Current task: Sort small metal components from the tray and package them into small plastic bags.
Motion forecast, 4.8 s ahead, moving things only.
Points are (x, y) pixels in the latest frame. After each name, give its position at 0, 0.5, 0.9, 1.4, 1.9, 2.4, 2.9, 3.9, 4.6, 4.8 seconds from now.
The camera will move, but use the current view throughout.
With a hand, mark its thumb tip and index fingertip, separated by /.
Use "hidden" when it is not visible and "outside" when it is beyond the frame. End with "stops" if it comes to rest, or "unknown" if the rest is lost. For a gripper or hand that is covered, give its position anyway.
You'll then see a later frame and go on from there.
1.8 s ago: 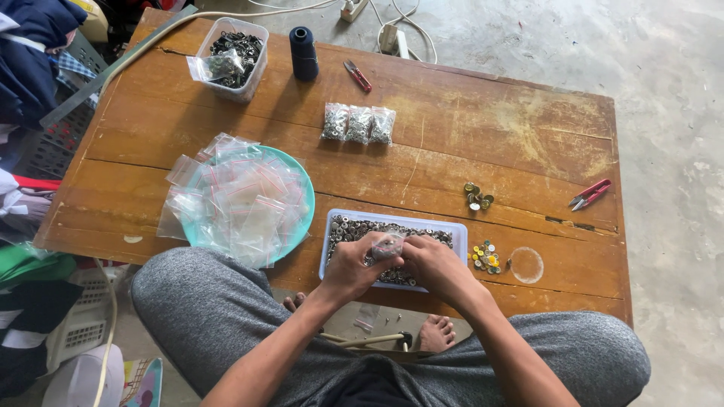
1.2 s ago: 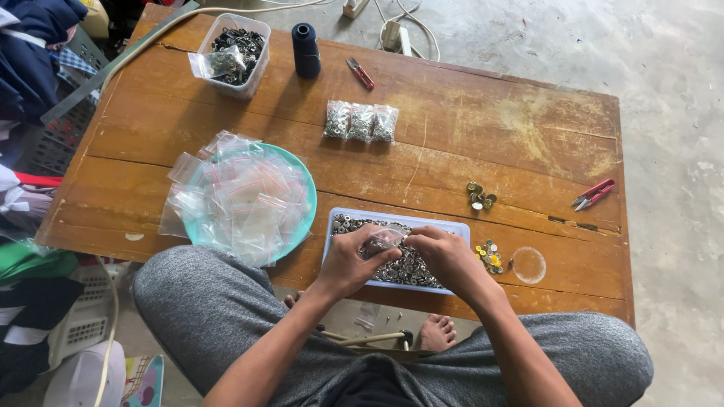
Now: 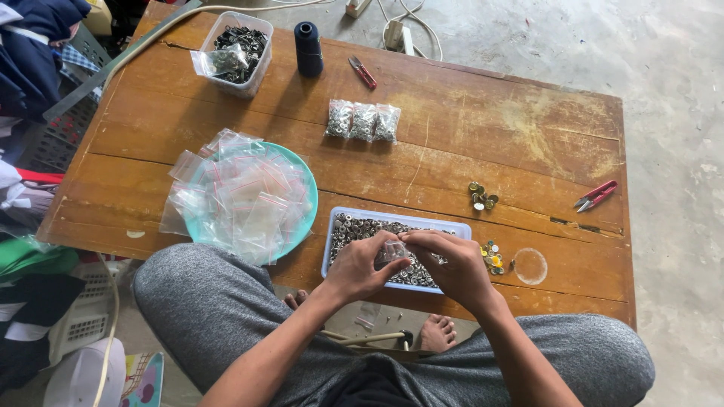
small zip bag of silver metal parts: (391, 252) (379, 244) (379, 243) (382, 246) (387, 251) (393, 260) (388, 250) (382, 243) stops
left hand: (412, 262)/(398, 250) (401, 250)/(391, 246) (394, 242)/(393, 239) (397, 246)/(394, 242) (403, 255)/(398, 249) (409, 267)/(402, 255) (403, 261)/(402, 242) (399, 246)/(397, 233) (401, 248)/(392, 236) (400, 246)/(392, 239)
right hand: (412, 244)/(403, 240) (398, 264)/(393, 238) (408, 250)/(402, 244) (414, 241)/(405, 237) (416, 243)/(404, 234) (413, 256)/(400, 248) (430, 244)/(413, 236) (407, 251)/(402, 238) (413, 252)/(403, 241) (413, 248)/(403, 237)

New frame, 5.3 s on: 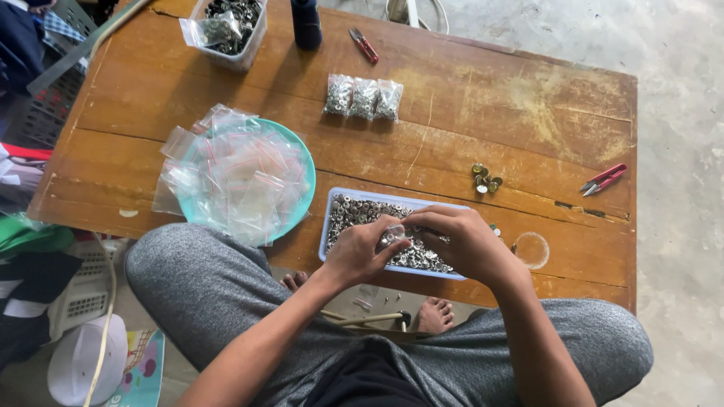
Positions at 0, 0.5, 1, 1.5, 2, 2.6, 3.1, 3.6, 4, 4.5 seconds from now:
small zip bag of silver metal parts: (391, 236) (393, 238) (372, 224) (374, 229) (377, 225) (388, 240) (388, 241) (389, 242) (385, 238) (384, 236)
left hand: (408, 242)/(401, 231) (408, 249)/(402, 234) (400, 227)/(389, 225) (399, 227)/(386, 231) (401, 231)/(389, 224) (409, 243)/(402, 238) (410, 253)/(402, 240) (407, 256)/(404, 239) (406, 246)/(403, 234) (404, 249)/(393, 235)
right hand: (415, 236)/(400, 226) (416, 233)/(404, 221) (433, 233)/(422, 226) (396, 249)/(395, 243) (412, 231)/(407, 220) (412, 233)/(403, 221) (411, 239)/(402, 227) (413, 235)/(404, 226) (423, 230)/(415, 219) (403, 240)/(398, 220)

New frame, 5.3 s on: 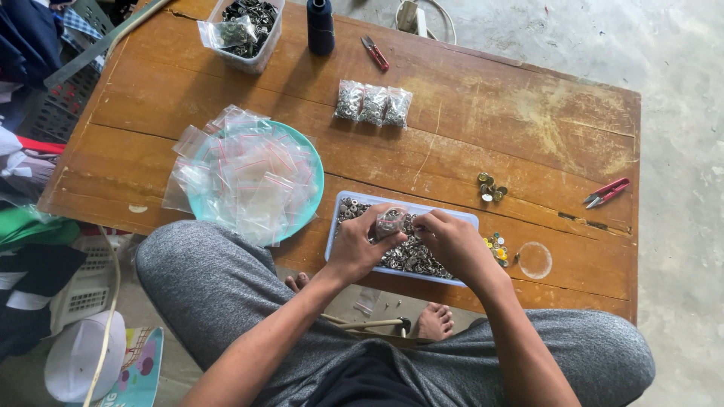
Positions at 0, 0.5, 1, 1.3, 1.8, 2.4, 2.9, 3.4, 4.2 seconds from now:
small zip bag of silver metal parts: (388, 223) (387, 225) (390, 229) (393, 232) (392, 231) (395, 236) (394, 242) (391, 236) (382, 220)
left hand: (406, 236)/(400, 208) (412, 232)/(400, 223) (404, 240)/(400, 225) (410, 241)/(408, 228) (413, 239)/(400, 241) (419, 245)/(410, 237) (420, 250)/(409, 242) (415, 243)/(409, 239) (407, 225)/(390, 215)
right hand: (422, 236)/(416, 226) (424, 235)/(418, 226) (425, 236)/(418, 227) (422, 240)/(416, 233) (424, 232)/(414, 225) (416, 230)/(408, 225) (411, 237)/(404, 231) (427, 229)/(418, 219) (411, 249)/(400, 234)

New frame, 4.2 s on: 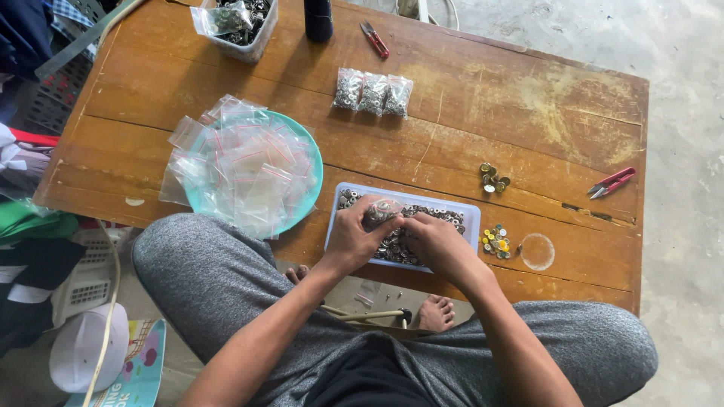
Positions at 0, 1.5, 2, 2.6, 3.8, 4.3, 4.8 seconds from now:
small zip bag of silver metal parts: (381, 213) (397, 233) stops
left hand: (407, 217)/(390, 207) (413, 237)/(401, 227) (420, 245)/(406, 231) (398, 250)/(410, 222) (415, 247)/(414, 233) stops
right hand: (411, 241)/(400, 226) (424, 234)/(416, 220) (424, 234)/(407, 222) (420, 229)/(406, 220) (419, 241)/(404, 229) (416, 240)/(403, 230) (415, 241)/(409, 234)

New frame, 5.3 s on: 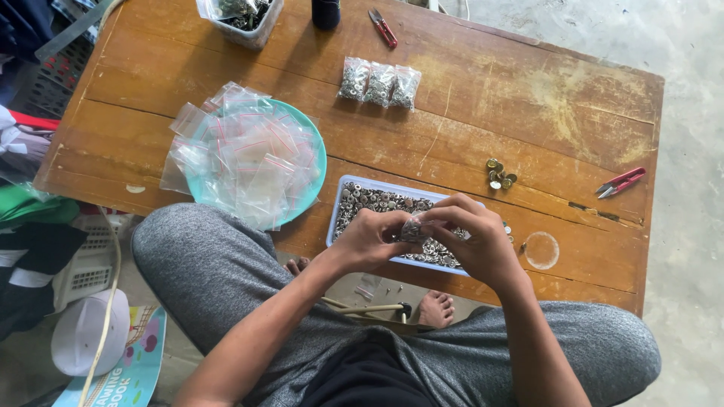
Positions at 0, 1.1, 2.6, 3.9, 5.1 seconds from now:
small zip bag of silver metal parts: (414, 230) (451, 167) (427, 101) stops
small clear zip bag: hidden hidden hidden (272, 189) (382, 240)
left hand: (421, 251)/(423, 231) (403, 221)/(403, 186) (395, 228)/(402, 221) (296, 198)/(270, 177) (391, 260)/(398, 225)
right hand: (426, 229)/(419, 221) (461, 153)/(467, 140) (450, 63)/(446, 45) (430, 237)/(425, 229) (407, 238)/(415, 218)

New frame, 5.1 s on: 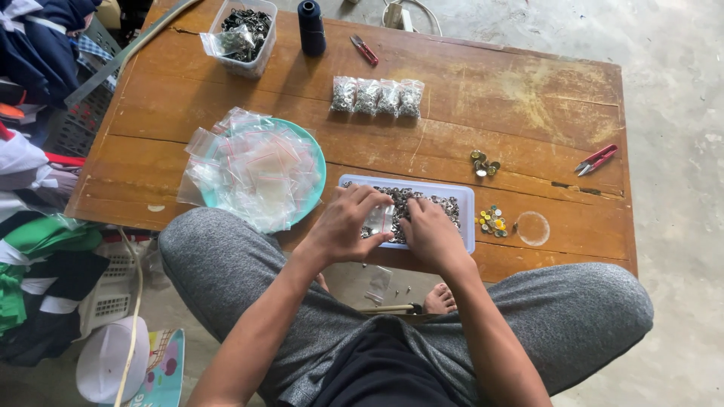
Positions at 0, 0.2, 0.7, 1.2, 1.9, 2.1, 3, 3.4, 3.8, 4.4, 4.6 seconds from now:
small clear zip bag: (379, 219) (382, 222) (382, 218) (380, 217) (381, 220) (380, 221) (392, 215) (393, 210) (392, 213) (391, 213) (395, 207)
left hand: (389, 237)/(392, 203) (391, 236)/(396, 208) (388, 238)/(397, 201) (389, 232)/(392, 203) (391, 232)/(396, 203) (395, 236)/(395, 204) (411, 229)/(403, 202) (415, 227)/(407, 198) (417, 225)/(412, 198) (408, 224)/(409, 195) (399, 227)/(400, 189)
right hand: (404, 222)/(410, 204) (415, 223)/(405, 205) (409, 214)/(413, 201) (443, 223)/(435, 217) (412, 222)/(407, 202) (421, 218)/(411, 206) (416, 217)/(405, 201) (413, 207)/(407, 202) (412, 225)/(404, 212) (407, 216)/(396, 216) (414, 213)/(405, 211)

